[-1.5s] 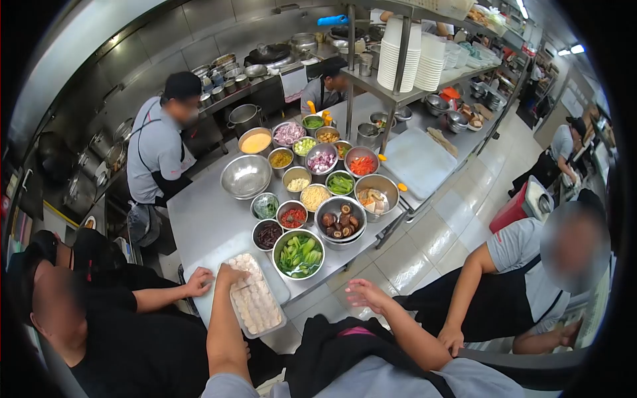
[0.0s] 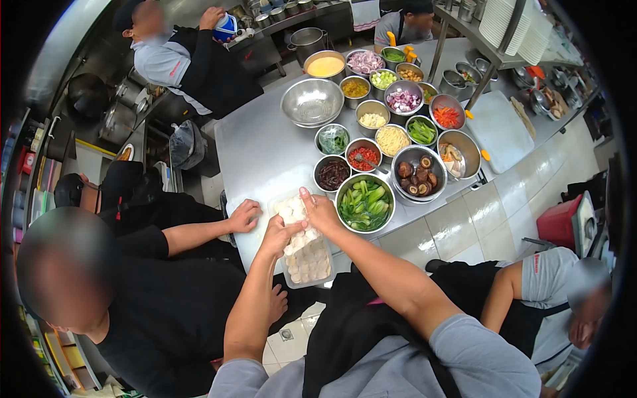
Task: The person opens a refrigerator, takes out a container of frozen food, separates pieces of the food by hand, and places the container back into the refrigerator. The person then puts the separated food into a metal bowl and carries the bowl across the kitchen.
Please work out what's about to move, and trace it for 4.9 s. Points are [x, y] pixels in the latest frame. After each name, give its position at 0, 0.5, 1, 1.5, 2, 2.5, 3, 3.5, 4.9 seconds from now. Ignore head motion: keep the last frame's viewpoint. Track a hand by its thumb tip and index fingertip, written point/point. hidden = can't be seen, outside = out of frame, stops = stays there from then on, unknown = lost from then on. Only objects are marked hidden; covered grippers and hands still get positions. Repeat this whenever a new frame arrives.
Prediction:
slab of frozen white food pieces: [297, 219] [296, 223] [297, 223] [304, 220] [305, 220] [304, 221] [308, 226] [321, 233] [322, 237]
left hand: [306, 221]/[304, 212] [304, 225]/[303, 218] [305, 223]/[303, 218] [291, 198]/[291, 210] [292, 193]/[298, 204] [285, 196]/[295, 216] [288, 201]/[300, 218] [282, 205]/[280, 203] [299, 207]/[312, 227]
right hand: [301, 188]/[305, 203] [302, 192]/[307, 210] [305, 193]/[310, 208] [301, 202]/[303, 204] [303, 205]/[307, 210] [296, 209]/[305, 213] [301, 215]/[306, 217] [318, 214]/[321, 217] [316, 229]/[321, 227]

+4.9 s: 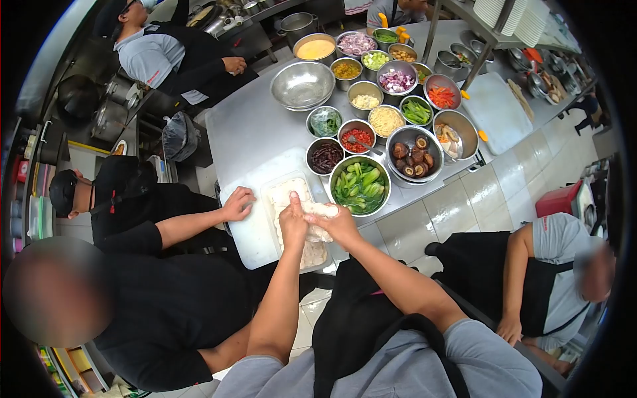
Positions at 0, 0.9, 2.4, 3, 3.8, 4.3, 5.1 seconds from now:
clear plastic food container: [299, 225] [299, 225] [298, 223] [272, 195] stops
slab of frozen white food pieces: [317, 222] [307, 233] [359, 252] [331, 247] [332, 241] stops
left hand: [291, 191]/[306, 212] [279, 202]/[295, 212] [325, 268]/[323, 256] [318, 236]/[319, 228] [335, 219]/[328, 223] stops
right hand: [309, 213]/[315, 211] [303, 228]/[300, 219] [370, 226]/[358, 235] [347, 227]/[333, 232] stops

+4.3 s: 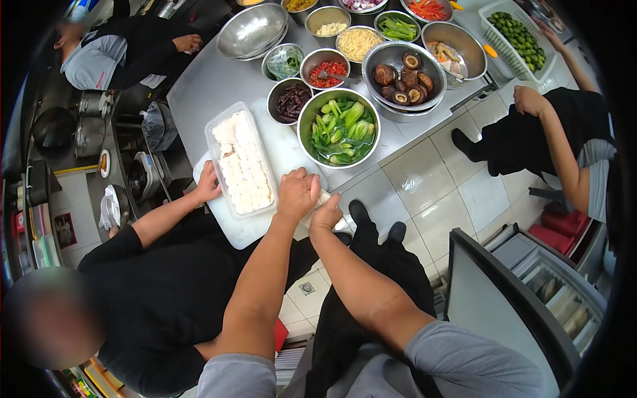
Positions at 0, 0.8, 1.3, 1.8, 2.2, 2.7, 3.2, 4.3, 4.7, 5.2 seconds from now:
clear plastic food container: [242, 160] [242, 160] [242, 160] [242, 160] [242, 160] [242, 160] [240, 165] [406, 397] outside outside
slab of frozen white food pieces: [318, 202] [318, 202] [317, 204] [267, 202] [225, 157] [227, 131] [233, 135] [443, 396] outside outside
small strip of frozen white food: hidden hidden hidden hidden hidden [190, 156] [208, 170] [388, 374] outside outside
left hand: [318, 176]/[313, 183] [315, 173]/[310, 183] [314, 171]/[311, 180] [259, 195]/[258, 176] [216, 153]/[216, 143] [197, 150]/[193, 147] [218, 169]/[216, 165] [376, 386]/[397, 362] outside outside
right hand: [338, 189]/[321, 195] [338, 187]/[320, 190] [339, 186]/[319, 190] [269, 172]/[268, 176] [211, 149]/[221, 139] [208, 129]/[224, 117] [261, 167]/[265, 160] outside outside outside

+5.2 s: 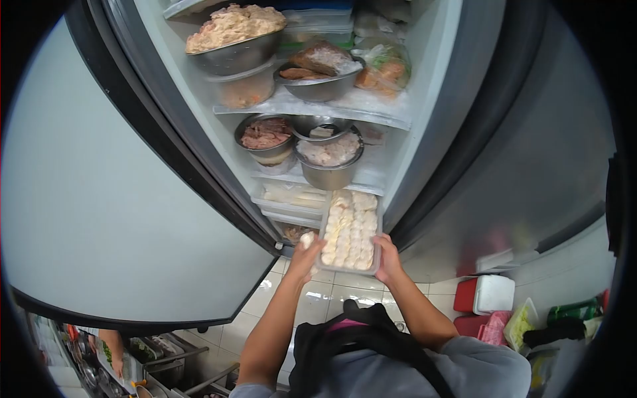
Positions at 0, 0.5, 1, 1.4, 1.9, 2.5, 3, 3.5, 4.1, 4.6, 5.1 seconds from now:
clear plastic food container: [351, 231] [353, 202] [353, 202] [353, 202] [353, 202] [353, 202] [353, 202] [353, 202] [353, 202] [353, 202] [350, 207]
small strip of frozen white food: [308, 242] [303, 198] [265, 185] [241, 219] [255, 295] [300, 276] [305, 274] [305, 245] [280, 237] [275, 242] [266, 252]
clear plastic lid with label: [294, 196] [294, 196] [288, 196] [284, 205] [311, 247] [351, 239] [354, 239] [347, 227] [327, 225] [324, 227] [324, 234]
left hand: [322, 238]/[319, 234] [306, 201]/[296, 192] [272, 188]/[270, 187] [256, 216]/[253, 215] [277, 292]/[266, 288] [319, 277]/[310, 273] [327, 278]/[317, 271] [320, 251]/[314, 245] [296, 238]/[289, 235] [291, 246]/[283, 244] [287, 257]/[278, 252]
right hand: [371, 242]/[368, 236] [356, 222]/[348, 221] [297, 200]/[307, 192] [300, 216]/[299, 217] [329, 291]/[332, 291] [374, 274]/[374, 277] [380, 271]/[379, 275] [368, 247]/[366, 249] [337, 253]/[336, 254] [359, 224]/[354, 229] [367, 219]/[368, 221]

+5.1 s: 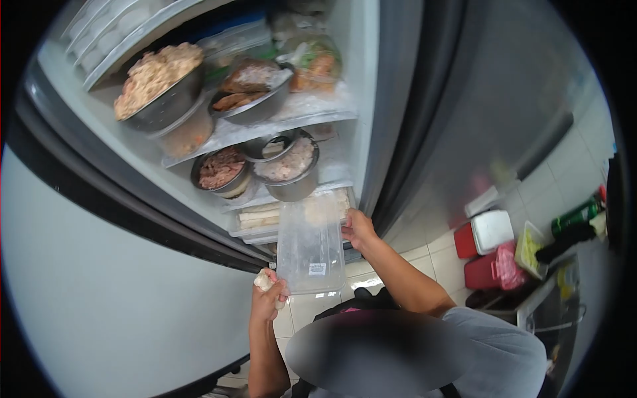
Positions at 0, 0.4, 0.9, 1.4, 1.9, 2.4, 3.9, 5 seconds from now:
clear plastic food container: [325, 209] [331, 219] [333, 220] [334, 228] [332, 244] [331, 250] [334, 249] [317, 202]
small strip of frozen white food: [264, 283] [271, 281] [272, 284] [221, 283] [242, 307] [285, 291] [292, 289] [268, 161]
clear plastic lid with label: [311, 246] [317, 244] [317, 243] [269, 250] [293, 261] [329, 249] [333, 247] [314, 201]
left hand: [285, 280]/[275, 278] [293, 280]/[282, 278] [294, 282]/[283, 278] [239, 283]/[233, 266] [264, 307]/[256, 284] [301, 291]/[295, 273] [309, 291]/[306, 274] [274, 160]/[265, 156]
right hand: [346, 214]/[347, 216] [353, 234]/[351, 224] [353, 227]/[337, 218] [356, 242]/[340, 219] [355, 277]/[340, 246] [348, 274]/[339, 254] [358, 261]/[342, 255] [327, 213]/[322, 217]

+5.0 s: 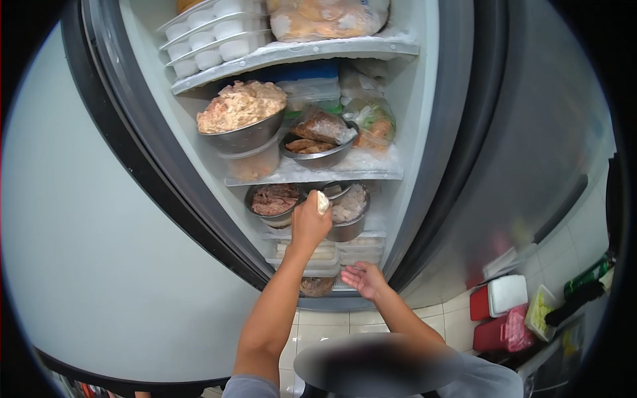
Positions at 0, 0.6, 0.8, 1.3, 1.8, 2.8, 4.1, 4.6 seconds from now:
small strip of frozen white food: [322, 203] [295, 304] [268, 338] outside outside outside outside outside
small metal bowl: [329, 190] [294, 315] [296, 348] [279, 392] [268, 390] outside outside outside
left hand: [328, 203]/[321, 198] [308, 303]/[275, 298] [276, 335]/[253, 334] outside outside outside outside outside
right hand: [360, 258]/[354, 261] [308, 299]/[298, 303] [298, 334]/[283, 334] [292, 378]/[264, 381] [281, 381]/[256, 377] outside outside outside

